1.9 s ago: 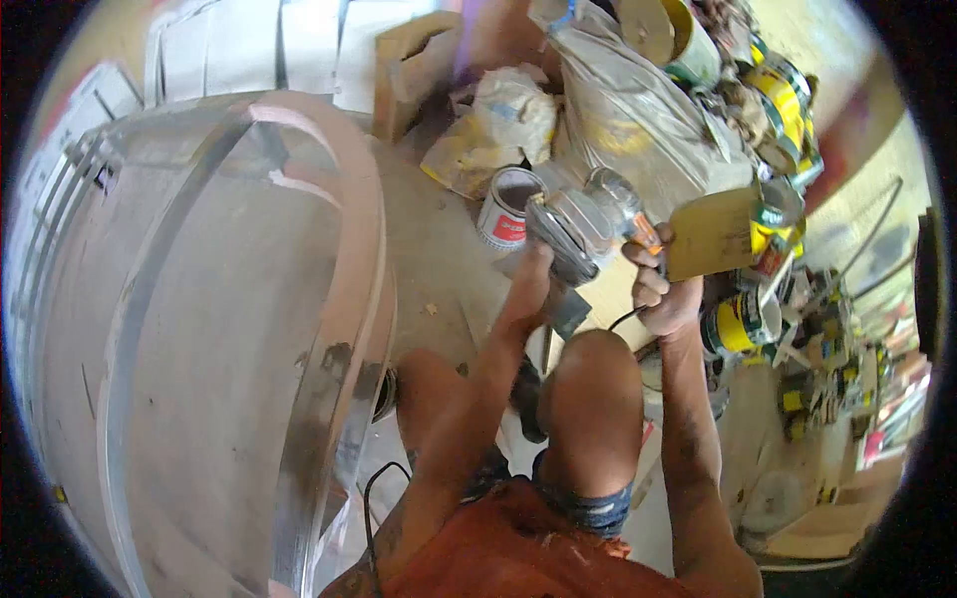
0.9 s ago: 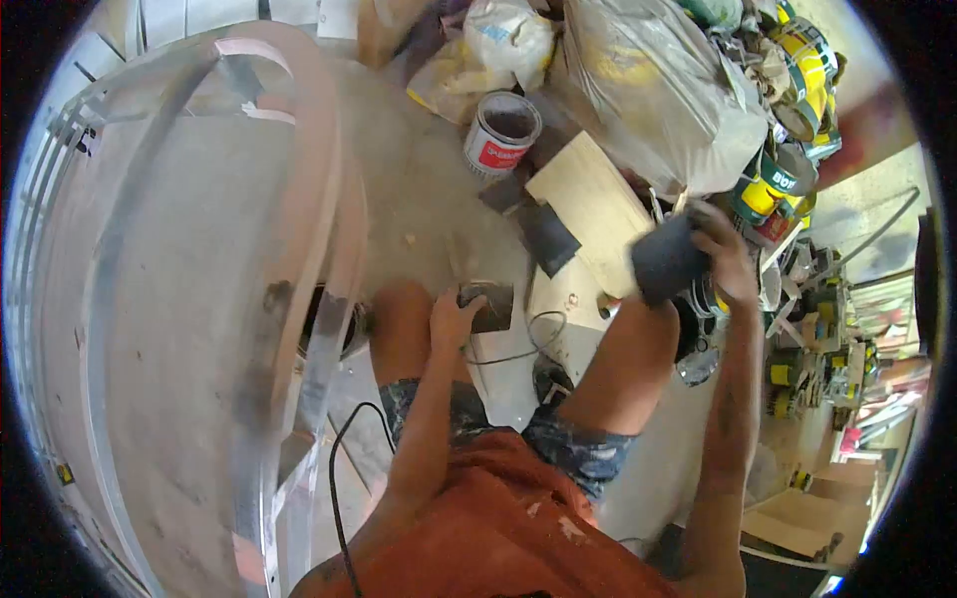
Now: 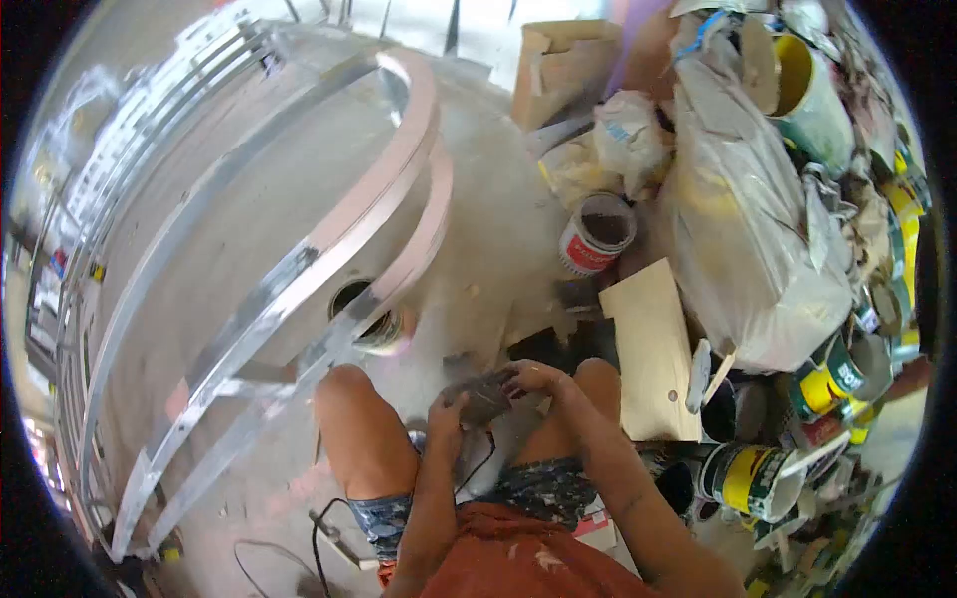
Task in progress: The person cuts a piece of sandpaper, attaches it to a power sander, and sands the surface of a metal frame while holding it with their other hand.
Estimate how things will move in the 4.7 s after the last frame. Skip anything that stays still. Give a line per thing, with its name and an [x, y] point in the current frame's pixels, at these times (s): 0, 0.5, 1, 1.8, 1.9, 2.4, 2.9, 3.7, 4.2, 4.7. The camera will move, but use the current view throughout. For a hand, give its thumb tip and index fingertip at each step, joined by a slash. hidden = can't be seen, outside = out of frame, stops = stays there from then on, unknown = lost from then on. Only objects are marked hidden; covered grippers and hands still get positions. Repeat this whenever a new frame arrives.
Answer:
grey and orange power sander: [483, 401] [447, 406] [444, 402] [454, 392] [456, 390] [433, 385] [427, 386] [453, 398] [447, 400] [441, 408]
worn grey sandpaper sheet: [483, 398] [453, 396] [448, 393] [456, 383] [458, 379] [434, 370] [430, 373] [506, 208] [556, 101] hidden
left hand: [470, 387]/[460, 382] [427, 411]/[425, 400] [425, 399]/[430, 376] [429, 406]/[425, 393] [437, 411]/[425, 394] [425, 392]/[409, 383] [432, 394]/[413, 388] [445, 421]/[444, 416] [445, 426]/[438, 423] [444, 455]/[429, 452]
right hand: [504, 382]/[497, 371] [465, 387]/[457, 375] [463, 385]/[441, 375] [475, 378]/[469, 366] [478, 375]/[471, 368] [456, 382]/[454, 359] [441, 388]/[442, 368] [465, 378]/[457, 365] [573, 115]/[577, 108] [504, 282]/[504, 281]

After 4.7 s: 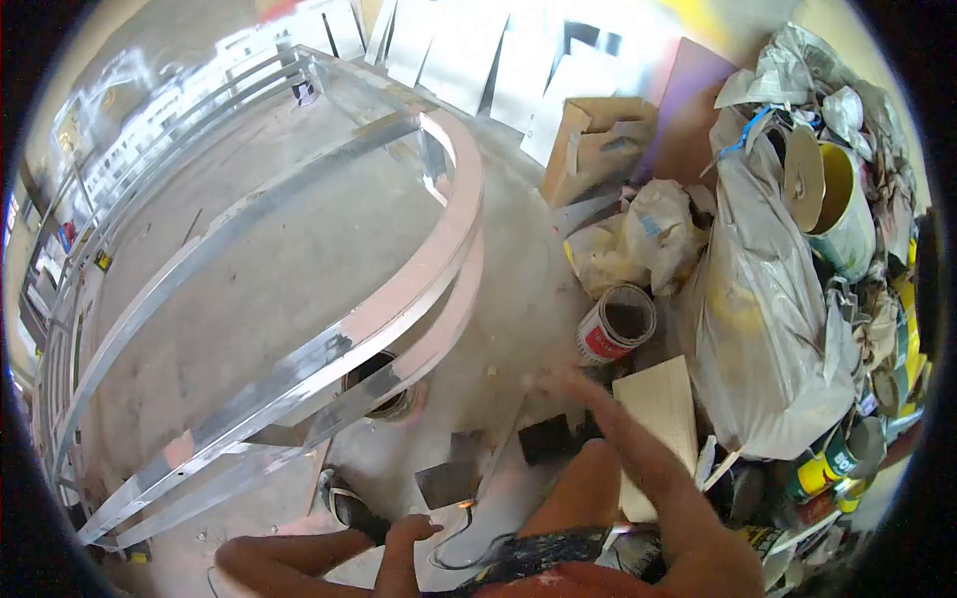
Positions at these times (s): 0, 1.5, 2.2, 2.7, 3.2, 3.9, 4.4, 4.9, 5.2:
fresh black sandpaper sheet with yellow back: [546, 440] [539, 440] [496, 409] [415, 462] [388, 459] [409, 447] [432, 436] [438, 437] [443, 440]
left hand: [444, 525]/[428, 519] outside [414, 485]/[412, 480] [432, 472]/[416, 453] [406, 477]/[395, 466] [411, 464]/[402, 446] [417, 459]/[413, 452] [421, 468]/[423, 464] [425, 469]/[427, 467]
right hand: [528, 375]/[526, 371] [546, 444]/[532, 414] [509, 416]/[500, 404] [439, 449]/[437, 442] [477, 439]/[480, 417] [445, 455]/[445, 445] [448, 452]/[447, 436] [459, 453]/[458, 444] [466, 453]/[467, 451]

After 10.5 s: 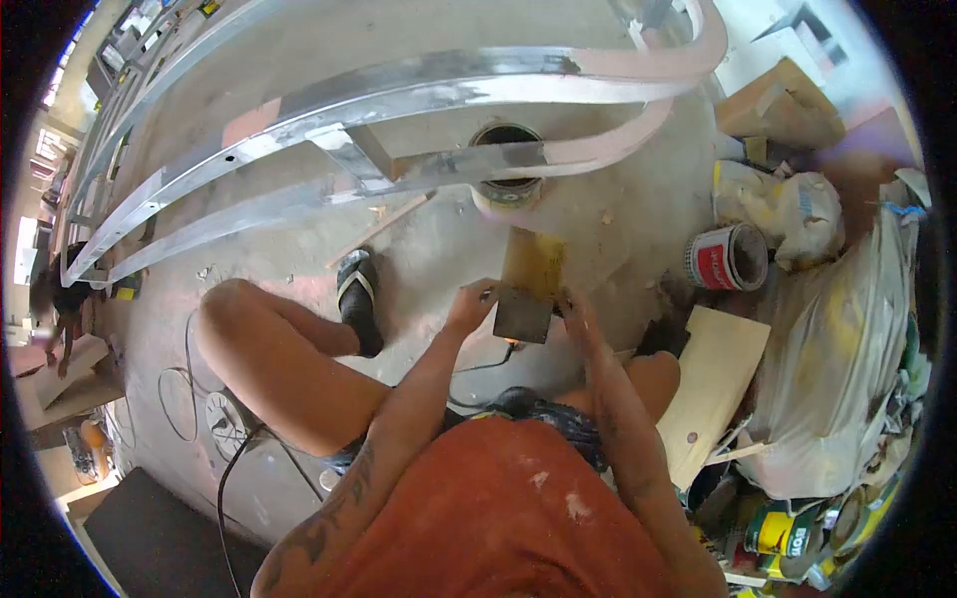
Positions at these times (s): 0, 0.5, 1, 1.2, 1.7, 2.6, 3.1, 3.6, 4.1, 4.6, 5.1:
fresh black sandpaper sheet with yellow back: [534, 262] [534, 264] [528, 265] [527, 260] [521, 254] [521, 325] [527, 299] [528, 302] [530, 295] [525, 280] [523, 283]
left hand: [498, 286]/[499, 280] [499, 291]/[499, 283] [510, 298]/[502, 286] [508, 292]/[497, 286] [504, 289]/[493, 291] [497, 318]/[513, 290] [511, 317]/[538, 287] [498, 316]/[538, 292] [502, 307]/[541, 287] [520, 280]/[520, 273] [516, 281]/[519, 274]
right hand: [557, 294]/[558, 287] [548, 301]/[554, 290] [545, 299]/[552, 291] [545, 296]/[549, 289] [542, 292]/[548, 283] [543, 347]/[529, 321] [549, 324]/[535, 297] [553, 330]/[538, 306] [552, 322]/[542, 295] [545, 282]/[540, 278] [554, 295]/[549, 281]

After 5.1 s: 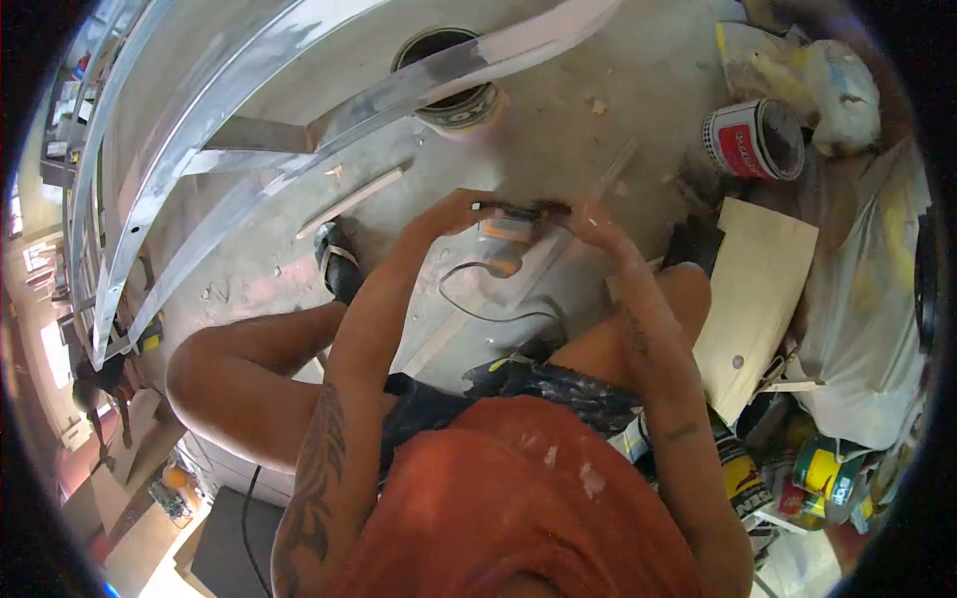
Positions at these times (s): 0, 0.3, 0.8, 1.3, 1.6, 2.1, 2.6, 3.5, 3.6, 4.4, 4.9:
fresh black sandpaper sheet with yellow back: [511, 208] [511, 208] [510, 208] [491, 231] [501, 226] [489, 165] [486, 163] [493, 159] [507, 161] [530, 169] [521, 168]
left hand: [499, 209]/[504, 198] [502, 211]/[504, 198] [493, 214]/[483, 192] [455, 219]/[455, 195] [460, 206]/[469, 197] [454, 199]/[465, 201] [454, 206]/[461, 201] [480, 213]/[465, 187] [486, 216]/[470, 187] [515, 212]/[481, 185] [509, 209]/[478, 186]
right hand: [552, 213]/[543, 198] [551, 218]/[540, 199] [537, 236]/[530, 206] [540, 210]/[528, 189] [534, 194]/[529, 186] [537, 184]/[530, 189] [531, 195]/[523, 193] [527, 196]/[526, 186] [522, 189]/[523, 173] [525, 205]/[529, 182] [519, 199]/[524, 176]

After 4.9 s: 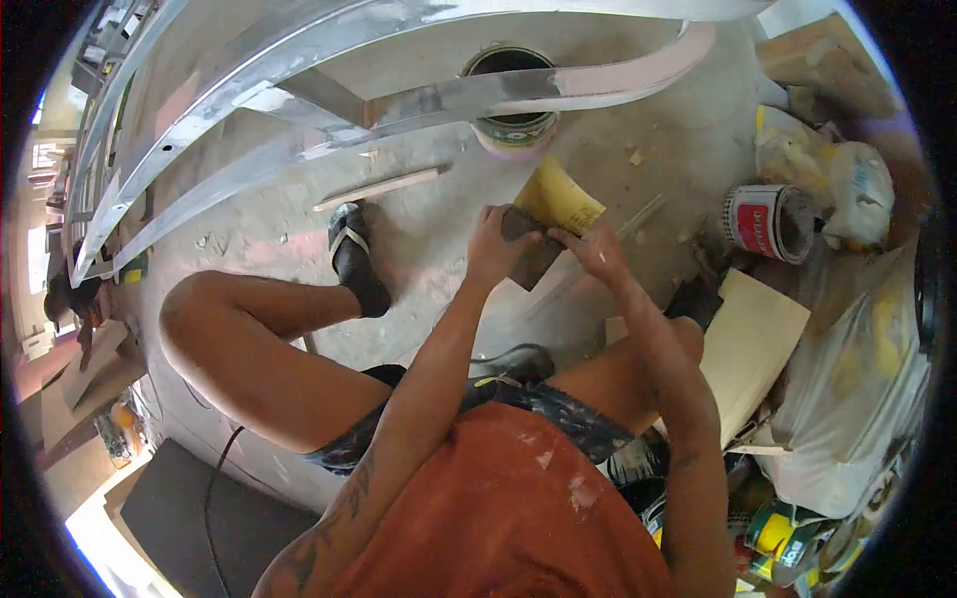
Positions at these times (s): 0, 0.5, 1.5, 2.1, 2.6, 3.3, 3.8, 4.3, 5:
fresh black sandpaper sheet with yellow back: [559, 199] [527, 250] [537, 206] [527, 230] [526, 231] [531, 234] [529, 234] [526, 234] [521, 233]
left hand: [539, 235]/[513, 205] [512, 231]/[516, 208] [516, 224]/[545, 199] [516, 231]/[526, 219] [514, 229]/[525, 223] [516, 234]/[527, 225] [512, 230]/[526, 219] [506, 233]/[525, 225] [499, 230]/[524, 221]
right hand: [551, 227]/[559, 207] [556, 279]/[531, 250] [561, 238]/[540, 203] [580, 230]/[575, 208] [558, 247]/[548, 230] [549, 245]/[553, 233] [547, 244]/[549, 231] [539, 243]/[536, 223] [540, 245]/[534, 229]

